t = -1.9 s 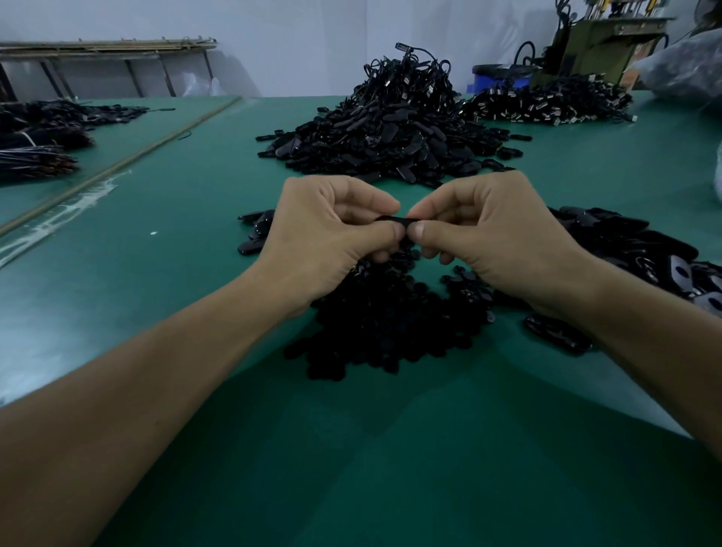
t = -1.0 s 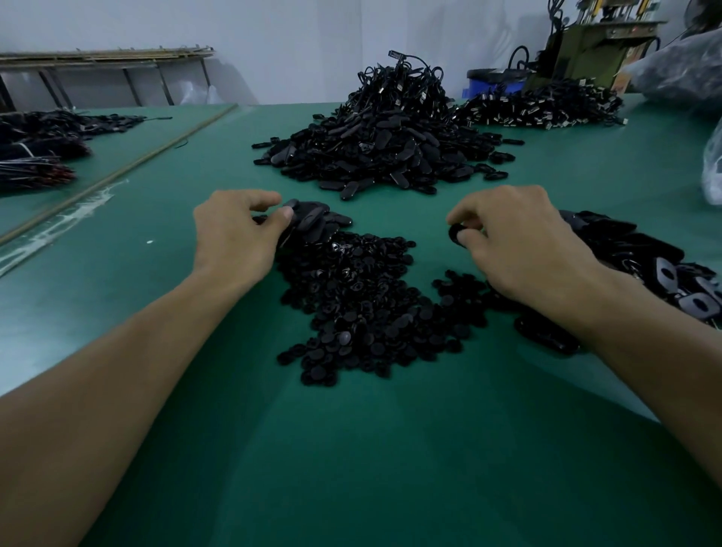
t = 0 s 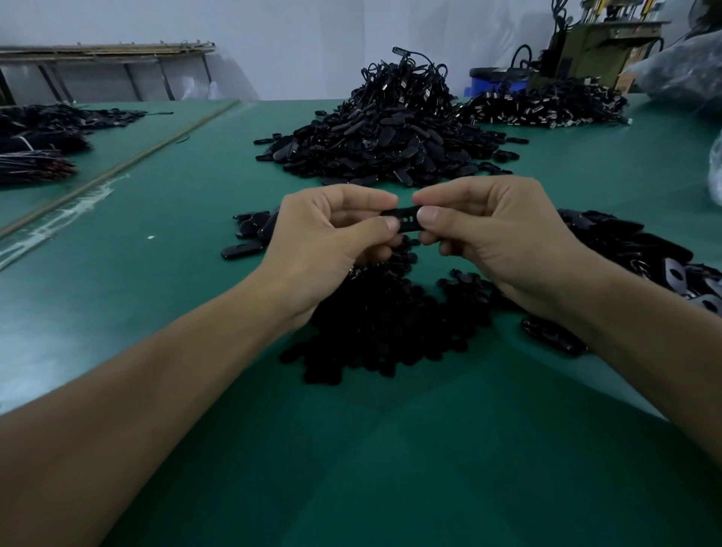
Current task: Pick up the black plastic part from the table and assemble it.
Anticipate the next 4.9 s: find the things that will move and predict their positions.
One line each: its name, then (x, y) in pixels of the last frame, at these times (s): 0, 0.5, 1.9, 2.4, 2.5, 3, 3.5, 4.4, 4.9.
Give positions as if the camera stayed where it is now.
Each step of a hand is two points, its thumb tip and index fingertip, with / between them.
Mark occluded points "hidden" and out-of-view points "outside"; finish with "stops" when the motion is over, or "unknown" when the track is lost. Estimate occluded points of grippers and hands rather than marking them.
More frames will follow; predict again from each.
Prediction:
black oblong plastic shell: (404, 219) (401, 214) (371, 209) (375, 212) (374, 212) (379, 213) (385, 217) (395, 223) (393, 230)
left hand: (393, 228)/(394, 211) (382, 206)/(384, 194) (366, 219)/(371, 197) (368, 222)/(373, 200) (369, 221)/(374, 200) (374, 220)/(381, 202) (380, 225)/(388, 205) (398, 239)/(406, 214) (399, 243)/(418, 218)
right hand: (417, 217)/(415, 203) (418, 217)/(416, 208) (415, 257)/(410, 260) (411, 260)/(396, 257) (412, 257)/(395, 258) (411, 233)/(397, 219) (417, 223)/(399, 210) (411, 219)/(407, 216) (410, 227)/(404, 227)

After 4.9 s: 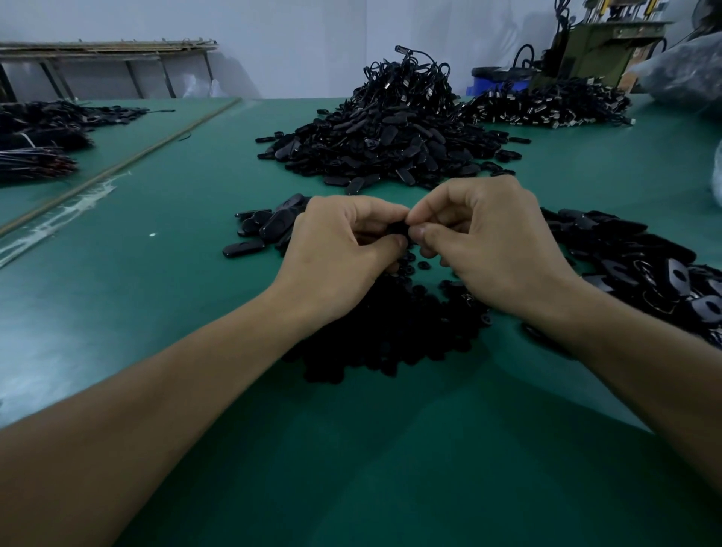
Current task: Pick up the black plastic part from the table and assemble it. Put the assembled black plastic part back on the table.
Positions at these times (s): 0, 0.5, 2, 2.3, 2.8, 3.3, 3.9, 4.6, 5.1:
left hand: (401, 242)/(421, 217) (398, 236)/(413, 216) (401, 240)/(406, 217) (402, 235)/(409, 212) (402, 231)/(405, 205) (405, 233)/(403, 205) (407, 237)/(405, 203) (395, 226)/(403, 202) (397, 229)/(397, 211)
right hand: (412, 226)/(406, 227) (414, 225)/(397, 221) (408, 219)/(407, 232) (412, 213)/(409, 228) (412, 206)/(406, 224) (413, 208)/(407, 226) (415, 208)/(411, 228) (401, 214)/(398, 233) (405, 221)/(399, 231)

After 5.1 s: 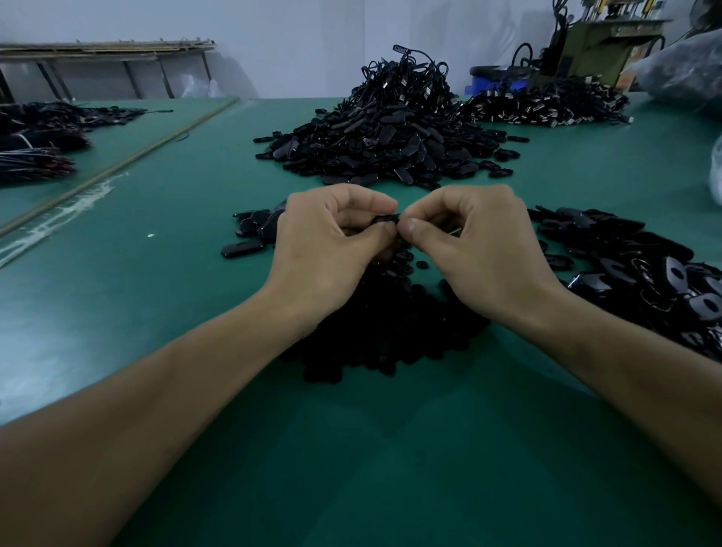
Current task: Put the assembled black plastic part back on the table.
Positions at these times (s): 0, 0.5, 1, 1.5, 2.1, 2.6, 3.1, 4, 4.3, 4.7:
black oblong plastic shell: (387, 221) (398, 230) (395, 231) (394, 222) (390, 211) (399, 208) stops
left hand: (395, 229)/(395, 211) (390, 237)/(391, 213) (397, 240)/(393, 220) (396, 236)/(393, 216) (397, 223)/(391, 206) (397, 227)/(392, 202) (400, 223)/(394, 197) stops
right hand: (402, 220)/(396, 230) (410, 226)/(397, 222) (407, 232)/(403, 230) (409, 225)/(405, 228) (409, 218)/(401, 199) (421, 199)/(423, 200) (410, 203)/(412, 210) (423, 178)/(421, 197) (419, 186)/(417, 204) (412, 197)/(409, 214)

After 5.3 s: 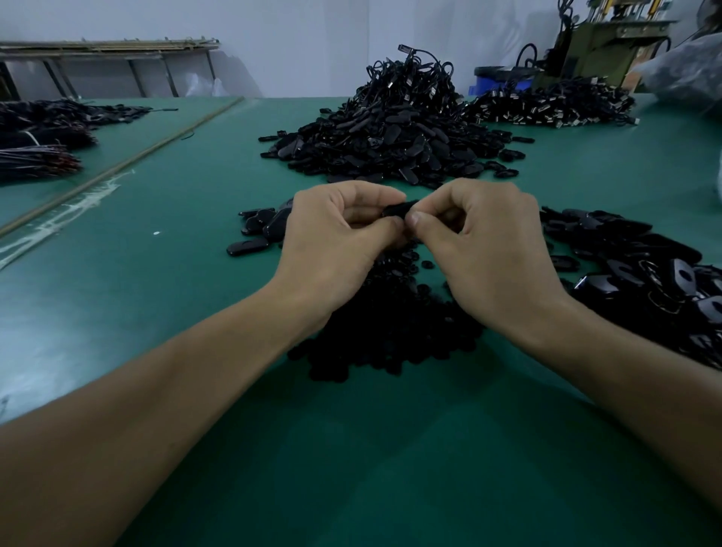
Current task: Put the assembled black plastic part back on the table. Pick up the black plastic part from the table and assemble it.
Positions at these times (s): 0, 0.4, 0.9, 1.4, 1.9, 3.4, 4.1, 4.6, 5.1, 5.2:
black oblong plastic shell: (402, 210) (393, 212) (402, 215) (399, 227) (396, 225) (275, 213) hidden hidden hidden hidden
black oblong plastic shell: hidden hidden hidden hidden hidden (481, 250) (421, 237) (410, 223) (380, 208) (380, 210)
left hand: (401, 226)/(403, 203) (396, 220)/(399, 208) (400, 227)/(401, 211) (402, 240)/(403, 219) (400, 239)/(398, 220) (294, 207)/(285, 187) (409, 240)/(418, 219) (394, 222)/(393, 211) (369, 214)/(371, 201) (372, 216)/(370, 202)
right hand: (414, 210)/(406, 224) (407, 214)/(406, 224) (410, 220)/(410, 206) (407, 229)/(414, 226) (407, 226)/(411, 226) (493, 245)/(472, 236) (427, 235)/(417, 227) (432, 216)/(423, 215) (403, 260)/(395, 263) (403, 258)/(397, 264)

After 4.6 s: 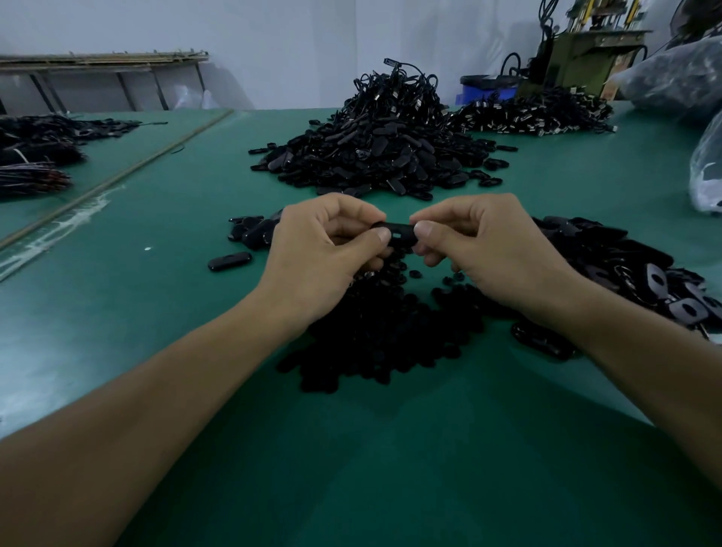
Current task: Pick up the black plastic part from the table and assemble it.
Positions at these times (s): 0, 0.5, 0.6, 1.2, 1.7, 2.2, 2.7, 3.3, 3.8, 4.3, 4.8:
black oblong plastic shell: (397, 235) (367, 221) (368, 222) (364, 227) (366, 229) (366, 229) (371, 229) (383, 228) (386, 231) (391, 233) (386, 242)
left hand: (381, 234)/(380, 224) (357, 226)/(358, 214) (360, 228)/(358, 215) (356, 230)/(357, 218) (359, 231)/(359, 219) (360, 232)/(360, 220) (363, 231)/(363, 220) (380, 240)/(382, 221) (385, 244)/(387, 224) (388, 244)/(397, 214) (384, 251)/(405, 231)
right hand: (417, 227)/(409, 227) (392, 270)/(384, 273) (391, 267)/(386, 273) (395, 251)/(388, 260) (393, 265)/(386, 267) (393, 265)/(370, 261) (398, 244)/(395, 236) (397, 237)/(394, 238) (399, 228)/(398, 225) (397, 230)/(418, 229) (410, 239)/(413, 243)

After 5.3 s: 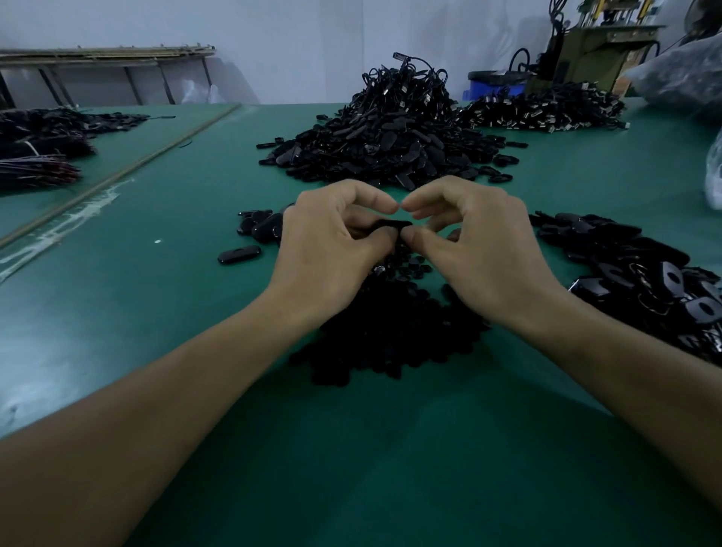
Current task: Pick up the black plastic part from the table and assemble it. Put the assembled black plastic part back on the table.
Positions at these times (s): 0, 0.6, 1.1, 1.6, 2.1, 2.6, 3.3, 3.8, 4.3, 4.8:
black oblong plastic shell: (390, 227) (395, 232) (393, 231) (297, 200) (287, 214) hidden hidden hidden hidden hidden
black oblong plastic shell: hidden hidden hidden hidden (453, 234) (416, 221) (407, 223) (391, 208) (377, 203) (376, 216)
left hand: (387, 235)/(393, 213) (398, 244)/(394, 221) (392, 242)/(388, 224) (300, 203)/(299, 178) (305, 210)/(299, 189) (401, 210)/(408, 233) (390, 218)/(392, 214) (393, 221)/(400, 209) (363, 208)/(371, 185) (364, 220)/(373, 201)
right hand: (402, 228)/(397, 212) (405, 236)/(407, 232) (404, 233)/(398, 228) (490, 246)/(460, 237) (442, 210)/(442, 214) (402, 227)/(417, 222) (415, 229)/(416, 217) (409, 230)/(406, 226) (395, 275)/(391, 278) (416, 250)/(421, 249)

